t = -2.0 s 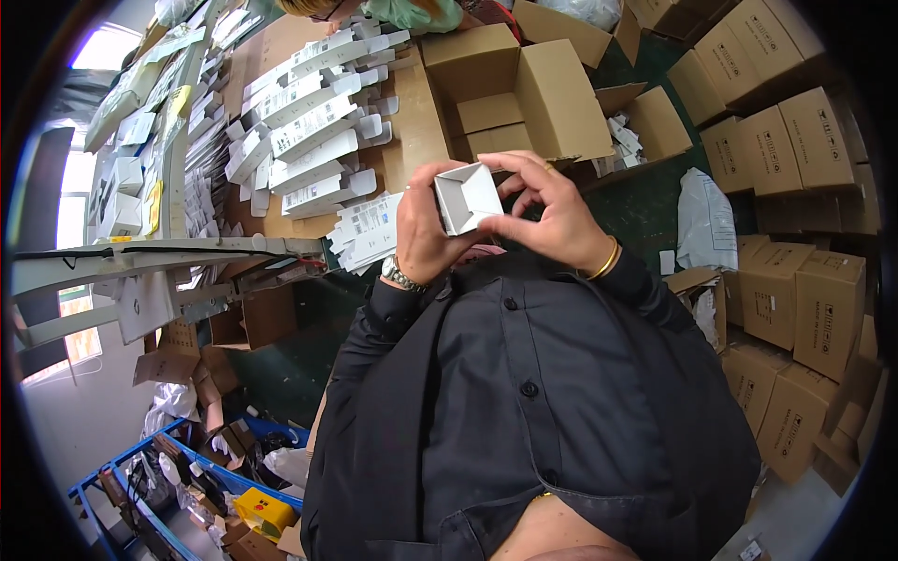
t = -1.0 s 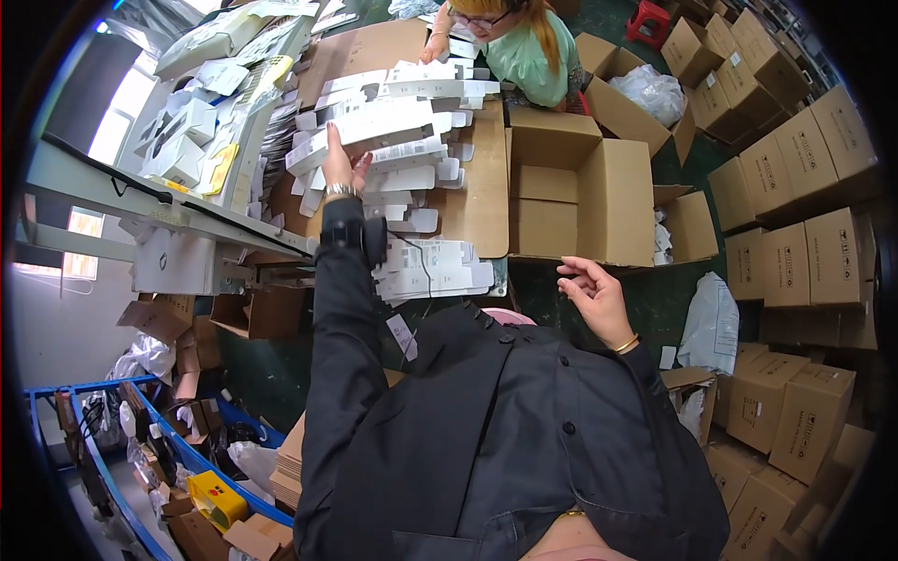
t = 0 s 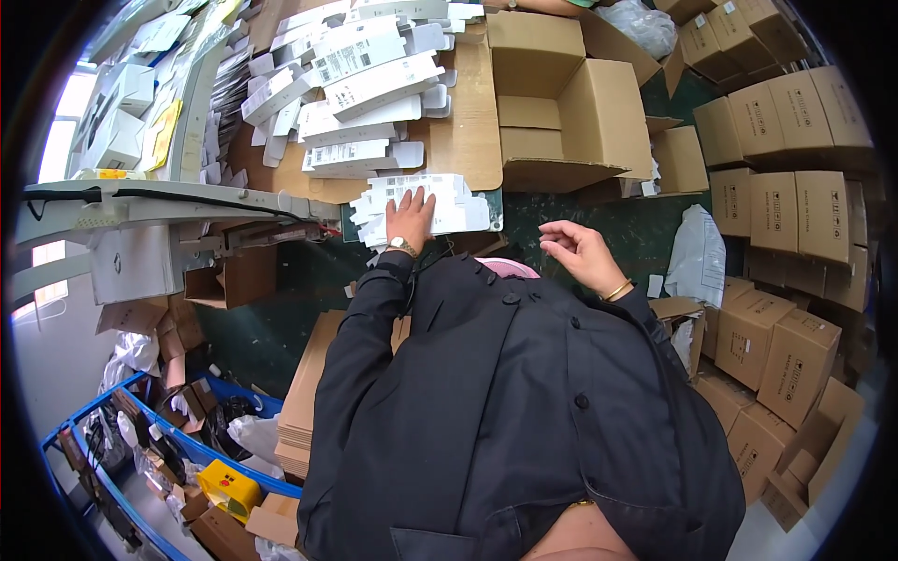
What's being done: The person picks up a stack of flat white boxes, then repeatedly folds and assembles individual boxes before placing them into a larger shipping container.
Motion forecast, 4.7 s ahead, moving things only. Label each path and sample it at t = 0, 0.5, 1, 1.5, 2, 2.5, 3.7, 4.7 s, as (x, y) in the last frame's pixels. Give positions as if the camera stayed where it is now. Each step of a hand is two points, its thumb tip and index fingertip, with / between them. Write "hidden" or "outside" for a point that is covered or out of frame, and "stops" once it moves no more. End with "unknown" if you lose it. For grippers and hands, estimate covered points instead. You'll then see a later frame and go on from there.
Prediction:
white folding box: (432, 201) (427, 205) (464, 186) (533, 120) (650, 185) (654, 208) (642, 203) (630, 235)
left hand: (427, 235)/(432, 196) (424, 228)/(423, 182) (447, 216)/(427, 161) (486, 123)/(474, 108) (555, 200)/(588, 111) (561, 218)/(559, 145) (544, 164)/(519, 130) (581, 214)/(562, 153)
right hand: (546, 244)/(544, 229) (541, 243)/(537, 231) (535, 237)/(534, 223) (541, 186)/(544, 159) (615, 155)/(606, 132) (597, 178)/(591, 148) (553, 209)/(565, 147) (580, 177)/(589, 172)

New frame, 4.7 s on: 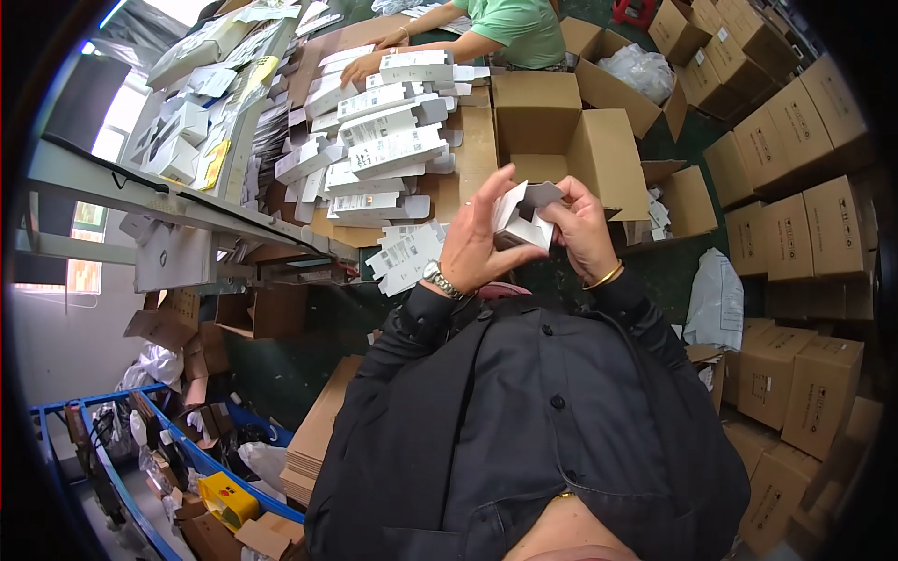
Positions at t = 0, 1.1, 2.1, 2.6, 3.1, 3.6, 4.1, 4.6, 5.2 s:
white folding box: (522, 220) (509, 253) (516, 242) (505, 226) (502, 188) (507, 193) (505, 191) (501, 192) (356, 145)
left hand: (537, 236)/(513, 184) (519, 287)/(513, 215) (531, 284)/(516, 200) (467, 201)/(456, 187) (408, 160)/(411, 153) (479, 176)/(469, 166) (480, 174)/(468, 163) (473, 176)/(462, 165) (363, 167)/(335, 152)
right hand: (542, 207)/(549, 201) (519, 257)/(520, 236) (523, 256)/(525, 218) (583, 221)/(569, 207) (581, 233)/(575, 207) (572, 240)/(571, 214) (569, 241)/(569, 219) (560, 241)/(561, 218) (557, 236)/(555, 222)

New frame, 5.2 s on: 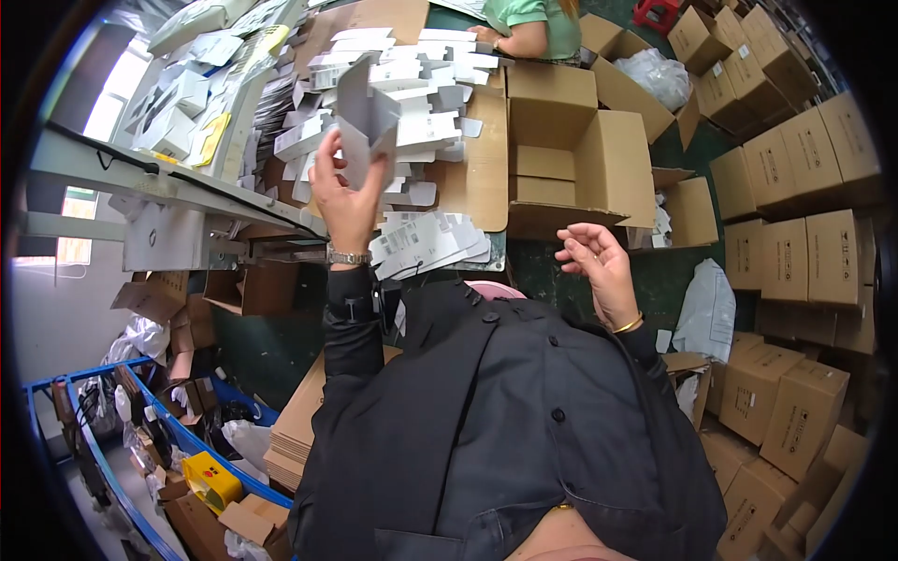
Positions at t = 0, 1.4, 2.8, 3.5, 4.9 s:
white folding box: (365, 126) (408, 136) stops
stack of flat white boxes: (427, 243) (427, 243) (435, 246) (418, 238) (445, 240)
left hand: (373, 152)/(344, 134) (434, 267)/(418, 220) (446, 239)/(447, 232) (403, 244)/(399, 236) (453, 262)/(439, 211)
right hand: (571, 243)/(569, 228) (542, 262)/(540, 259) (553, 266)/(550, 264) (558, 261)/(555, 259) (544, 260)/(543, 260)

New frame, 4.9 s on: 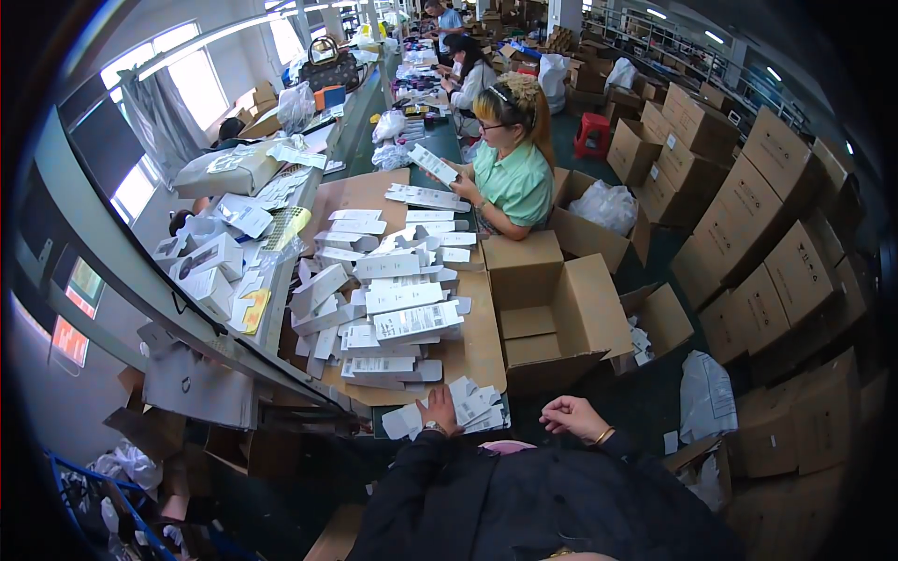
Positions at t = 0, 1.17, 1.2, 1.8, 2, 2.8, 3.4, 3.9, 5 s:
stack of flat white boxes: (452, 411) (470, 430) stops
white folding box: hidden (524, 387) (523, 385) (542, 338) (542, 341) (526, 370) (541, 379) (553, 383) (537, 412)
left hand: (462, 429)/(443, 385) (524, 418)/(525, 350) (526, 420)/(530, 352) (549, 370)/(533, 332) (545, 370)/(529, 338) (512, 366)/(520, 347) (537, 378)/(536, 353) (564, 415)/(559, 368) (544, 439)/(542, 372)
right hand: (546, 411)/(545, 411) (564, 376)/(554, 351) (566, 375)/(556, 351) (559, 377)/(562, 329) (548, 385)/(558, 331) (548, 388)/(546, 351) (551, 368)/(552, 364) (561, 369)/(558, 359) (553, 416)/(542, 391)

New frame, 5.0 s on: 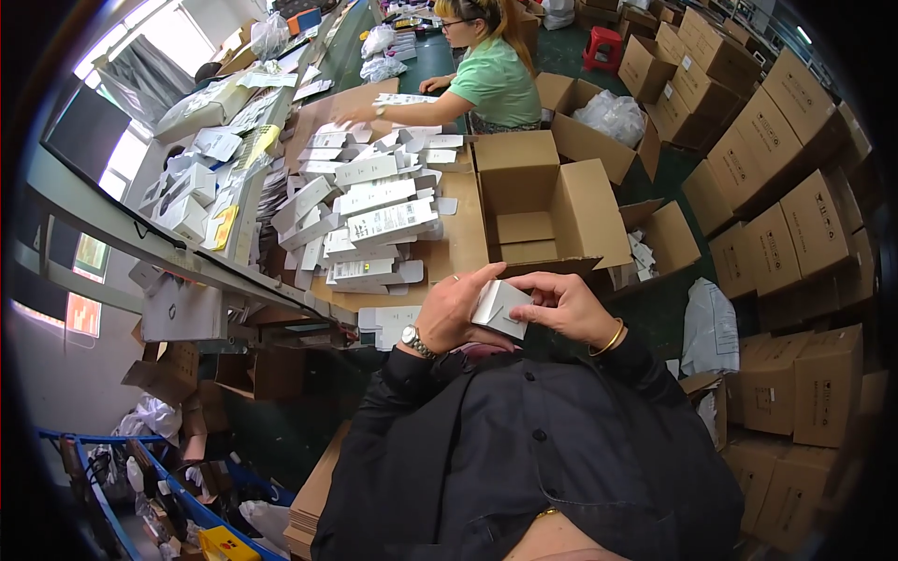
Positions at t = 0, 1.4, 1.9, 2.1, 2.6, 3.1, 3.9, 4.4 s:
white folding box: (500, 309) (505, 310) (500, 307) (498, 307) (489, 308) (482, 306) (371, 204) (378, 220)
left hand: (509, 341)/(503, 263) (518, 357)/(500, 268) (514, 353)/(493, 263) (513, 348)/(493, 264) (503, 343)/(487, 271) (494, 336)/(474, 271) (328, 237)/(338, 228) (319, 220)/(323, 214)
right hand: (515, 314)/(505, 286) (512, 310)/(506, 281) (506, 308)/(501, 276) (505, 308)/(501, 281) (497, 309)/(493, 285) (489, 304)/(485, 284) (526, 285)/(520, 271) (522, 303)/(518, 292)

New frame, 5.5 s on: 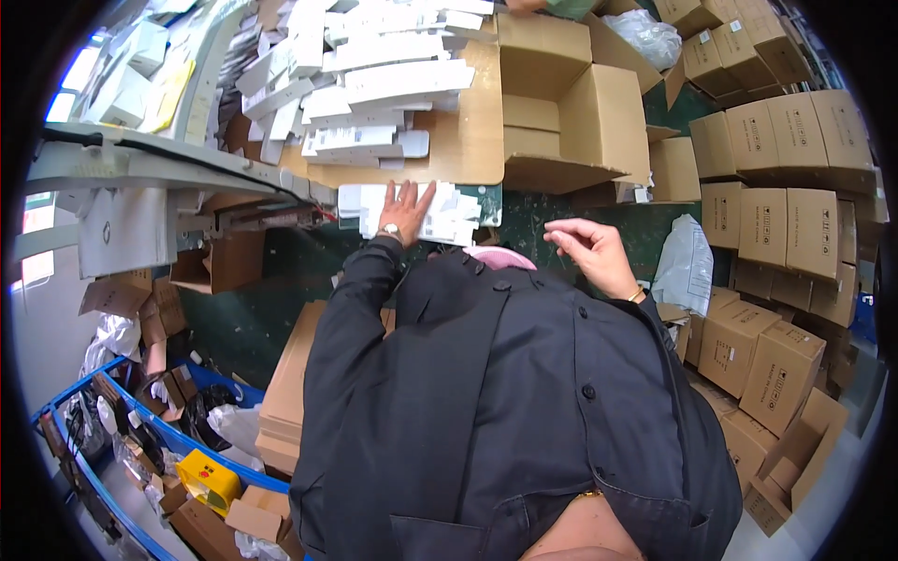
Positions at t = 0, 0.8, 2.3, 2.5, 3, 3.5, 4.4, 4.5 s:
white folding box: (407, 83) (407, 83) (483, 135) (465, 149) (469, 129) (403, 69) stops
white folding box: (418, 209) (418, 209) (424, 194) (418, 198) (420, 191) (428, 197) (496, 179) (495, 186)
left hand: (411, 237)/(431, 183) (424, 226)/(429, 205) (440, 228)/(431, 172) (435, 233)/(431, 178) (439, 224)/(432, 168) (443, 234)/(429, 174) (497, 225)/(518, 133) (498, 229)/(526, 144)
right hand: (558, 237)/(549, 229) (536, 241)/(528, 232) (474, 156)/(485, 112) (472, 166)/(463, 130) (494, 138)/(464, 104) (469, 141)/(466, 116) (560, 169)/(556, 129) (566, 175)/(561, 141)

